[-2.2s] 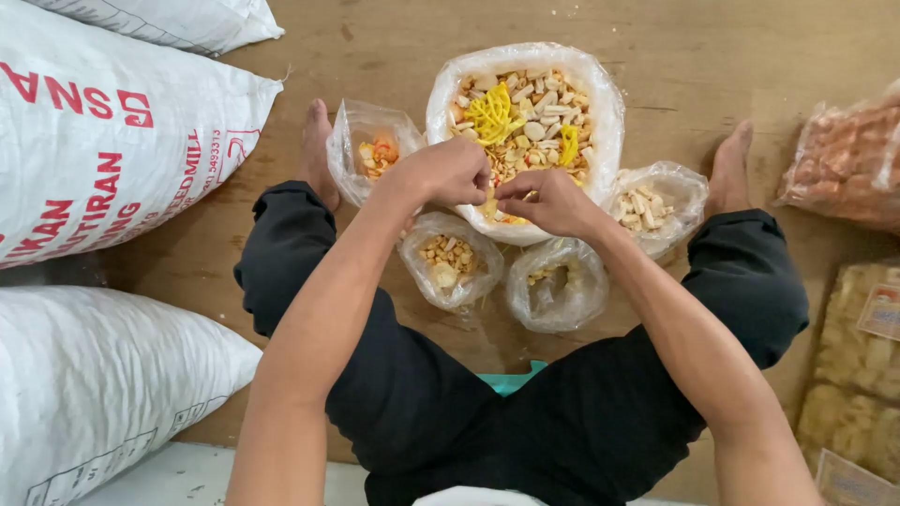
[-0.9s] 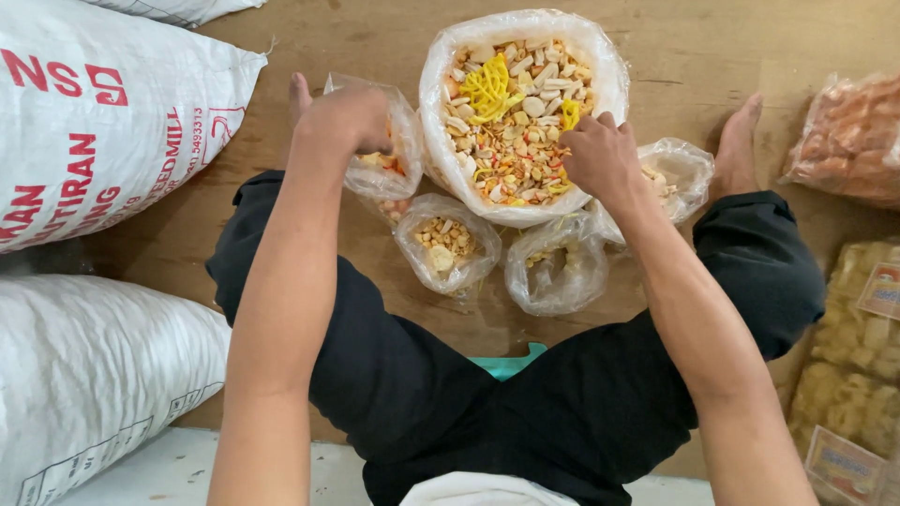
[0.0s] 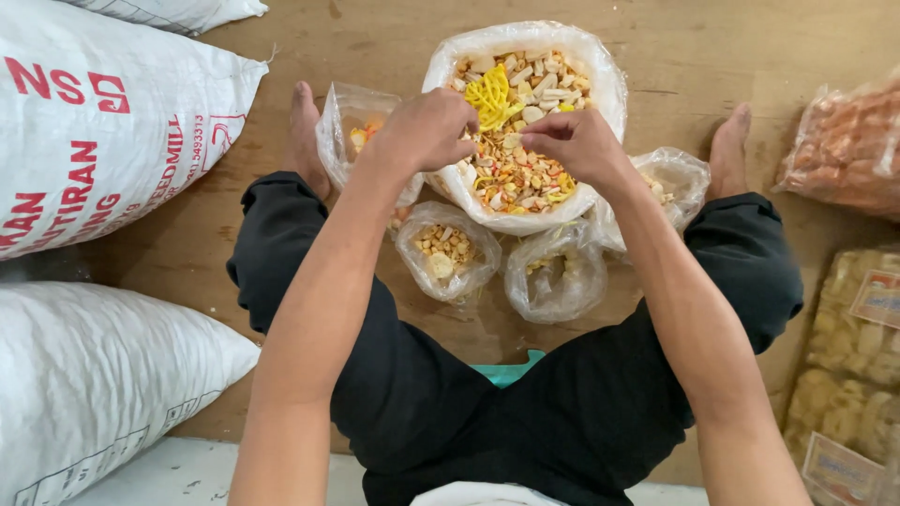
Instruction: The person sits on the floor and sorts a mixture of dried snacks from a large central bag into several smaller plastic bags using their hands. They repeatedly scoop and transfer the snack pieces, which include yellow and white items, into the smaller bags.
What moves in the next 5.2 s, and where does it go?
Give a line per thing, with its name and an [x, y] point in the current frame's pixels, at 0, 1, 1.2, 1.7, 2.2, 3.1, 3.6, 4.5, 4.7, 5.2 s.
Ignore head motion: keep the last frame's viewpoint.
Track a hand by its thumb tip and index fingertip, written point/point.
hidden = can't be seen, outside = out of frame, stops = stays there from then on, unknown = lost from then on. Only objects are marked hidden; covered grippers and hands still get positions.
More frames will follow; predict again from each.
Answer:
left hand: [476, 149]/[470, 139] [477, 158]/[468, 150] [476, 161]/[468, 151] [509, 150]/[498, 140] [370, 134]/[370, 149] [446, 160]/[434, 148] [497, 151]/[480, 149] [432, 170]/[421, 156] [440, 170]/[431, 157] [443, 175]/[435, 161]
right hand: [520, 138]/[518, 145] [549, 165]/[559, 162] [555, 156]/[555, 158] [519, 138]/[518, 139] [523, 162]/[521, 156] [530, 159]/[537, 160] [504, 145]/[501, 144] [501, 161]/[503, 144] [482, 169]/[474, 158] [484, 166]/[469, 162]

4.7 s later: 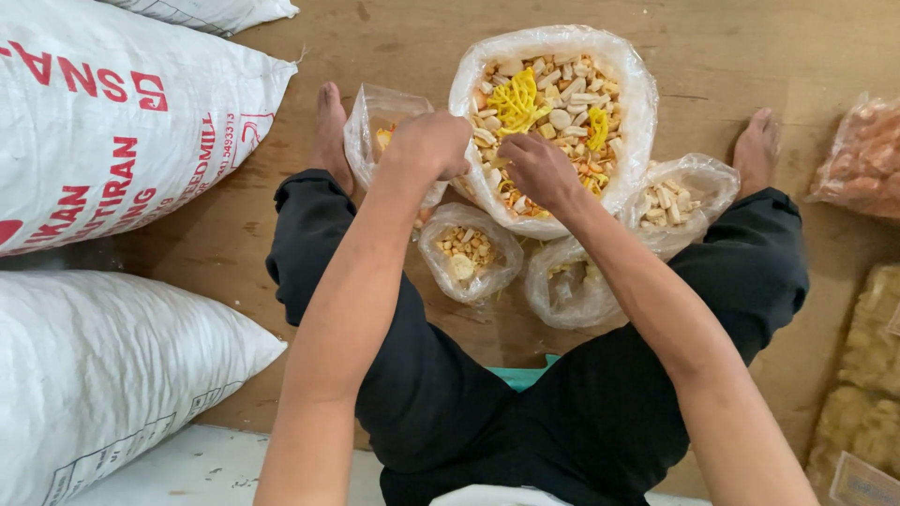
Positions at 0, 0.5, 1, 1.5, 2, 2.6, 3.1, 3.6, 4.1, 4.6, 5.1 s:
left hand: [466, 167]/[457, 154] [468, 172]/[460, 159] [470, 172]/[460, 157] [487, 151]/[481, 159] [502, 210]/[503, 192] [537, 181]/[522, 165] [413, 149]/[390, 162] [466, 174]/[448, 160] [487, 155]/[485, 127] [491, 136]/[478, 144] [416, 165]/[405, 169]
right hand: [506, 168]/[498, 156] [508, 164]/[493, 161] [500, 166]/[489, 159] [519, 170]/[513, 154] [545, 192]/[546, 163] [537, 186]/[535, 173] [576, 142]/[575, 138] [544, 162]/[540, 155] [518, 155]/[527, 153] [523, 137]/[526, 135] [546, 144]/[521, 132]

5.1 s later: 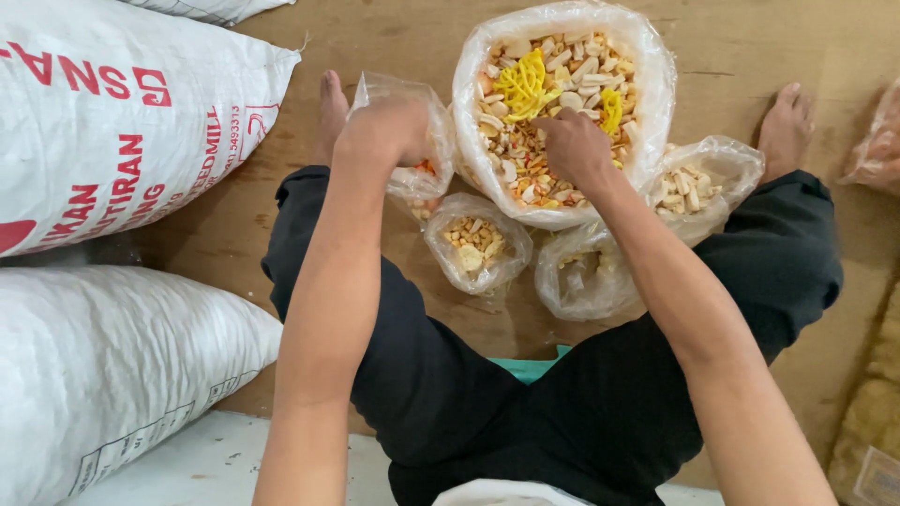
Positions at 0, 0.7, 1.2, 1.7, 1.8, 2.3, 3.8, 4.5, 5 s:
small orange-white snack piece: hidden hidden hidden [544, 128] [547, 126] [558, 110] hidden hidden hidden
left hand: [420, 156]/[408, 160] [455, 161]/[450, 154] [462, 163]/[453, 154] [460, 164]/[453, 155] [467, 154]/[459, 146] [557, 108]/[541, 90] [394, 108]/[394, 117] [479, 128]/[463, 134] [479, 127]/[460, 137]
right hand: [557, 131]/[531, 118] [538, 141]/[537, 138] [527, 145]/[537, 137] [537, 141]/[538, 142] [540, 138]/[540, 136] [560, 116]/[557, 121] [636, 77]/[635, 70] [579, 131]/[585, 150] [580, 144]/[583, 158]

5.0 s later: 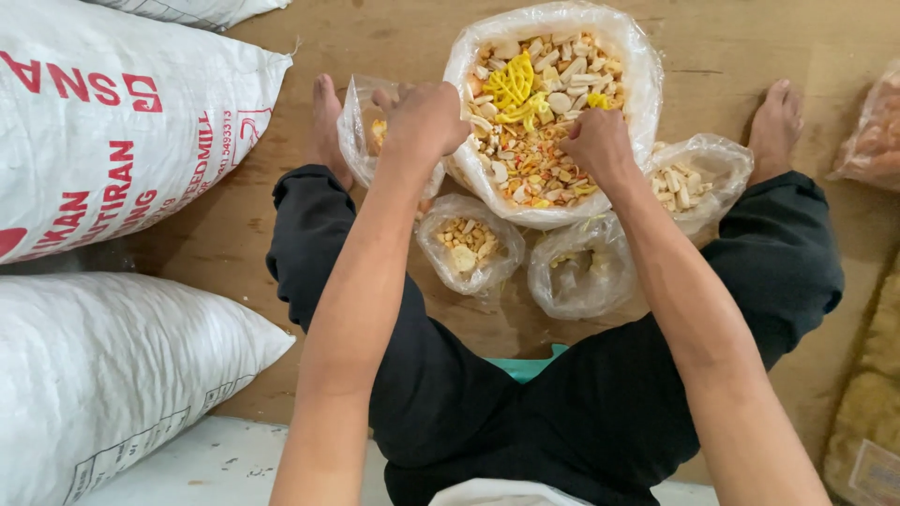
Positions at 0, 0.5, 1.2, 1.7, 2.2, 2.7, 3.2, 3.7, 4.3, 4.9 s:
large plastic bag of mixed snacks: [551, 114] [551, 114] [551, 114] [551, 114] [551, 114] [551, 114] [551, 114] [549, 116] [551, 136] [553, 139]
left hand: [467, 127]/[448, 137] [476, 134]/[453, 138] [546, 160]/[546, 149] [522, 216]/[516, 193] [512, 196]/[501, 175] [480, 203]/[481, 191] [496, 163]/[503, 144] [497, 193]/[495, 187] [482, 193]/[487, 196] [459, 247]/[472, 224]
right hand: [570, 142]/[572, 156] [577, 138]/[571, 135] [555, 159]/[556, 144] [542, 181]/[542, 160] [586, 94]/[580, 104] [558, 147]/[541, 137] [541, 141]/[545, 134] [564, 234]/[568, 198] [568, 257]/[572, 248] [610, 203]/[610, 193]

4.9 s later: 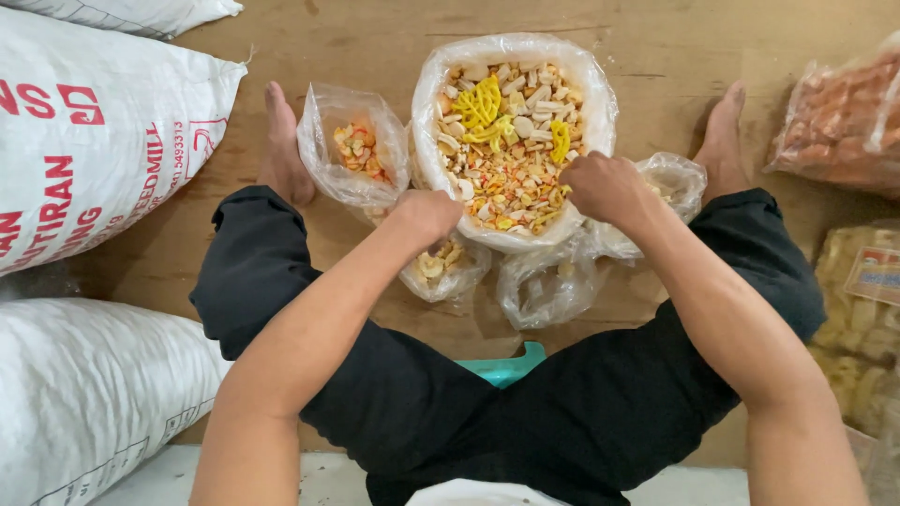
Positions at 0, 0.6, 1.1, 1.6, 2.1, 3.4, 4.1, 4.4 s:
left hand: [428, 250]/[440, 227] [435, 203]/[438, 207] [437, 208]/[440, 207] [455, 182]/[462, 174] [521, 216]/[519, 203] [457, 241]/[445, 229] [488, 214]/[484, 197] [468, 233]/[460, 220]
right hand: [571, 200]/[571, 190] [526, 148]/[534, 144] [526, 153]/[532, 140] [511, 153]/[519, 144] [539, 211]/[531, 205] [544, 155]/[545, 154] [492, 199]/[488, 197] [497, 189]/[496, 171]

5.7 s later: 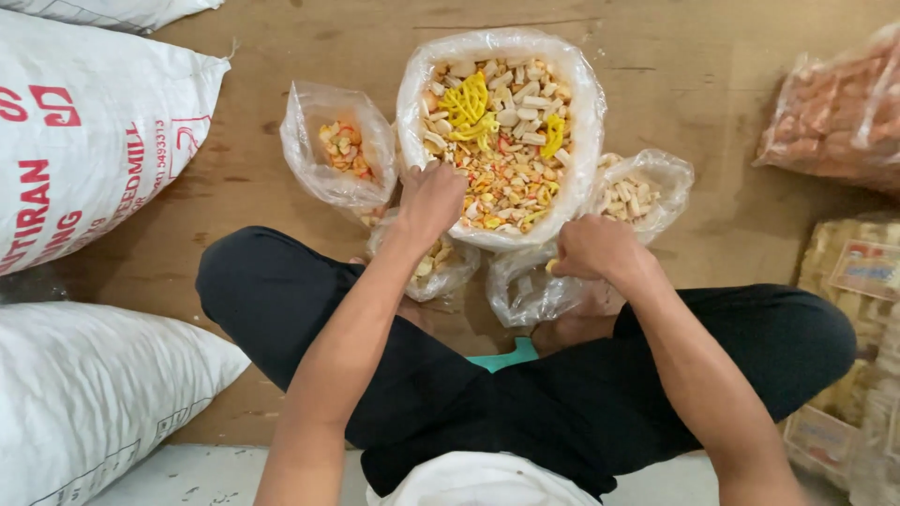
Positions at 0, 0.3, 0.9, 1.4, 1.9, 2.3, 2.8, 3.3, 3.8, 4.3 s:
pale yellow snack piece: [553, 264] [548, 286] hidden hidden hidden hidden hidden hidden hidden hidden
small white snack stick: hidden hidden hidden [525, 187] [655, 199] hidden hidden hidden hidden hidden
left hand: [454, 199]/[452, 201] [462, 190]/[461, 194] [455, 184]/[459, 189] [524, 194]/[522, 189] [468, 203]/[465, 203] [472, 201]/[470, 203] [548, 204]/[543, 193] [483, 208]/[480, 200] [485, 205]/[476, 198] [382, 167]/[379, 171]
right hand: [554, 270]/[568, 263] [552, 292]/[560, 274] [560, 260]/[564, 249] [519, 198]/[523, 183] [652, 207]/[660, 189] [577, 207]/[579, 190] [549, 205]/[548, 196] [656, 197]/[657, 201] [569, 195]/[571, 183] [522, 199]/[518, 190]

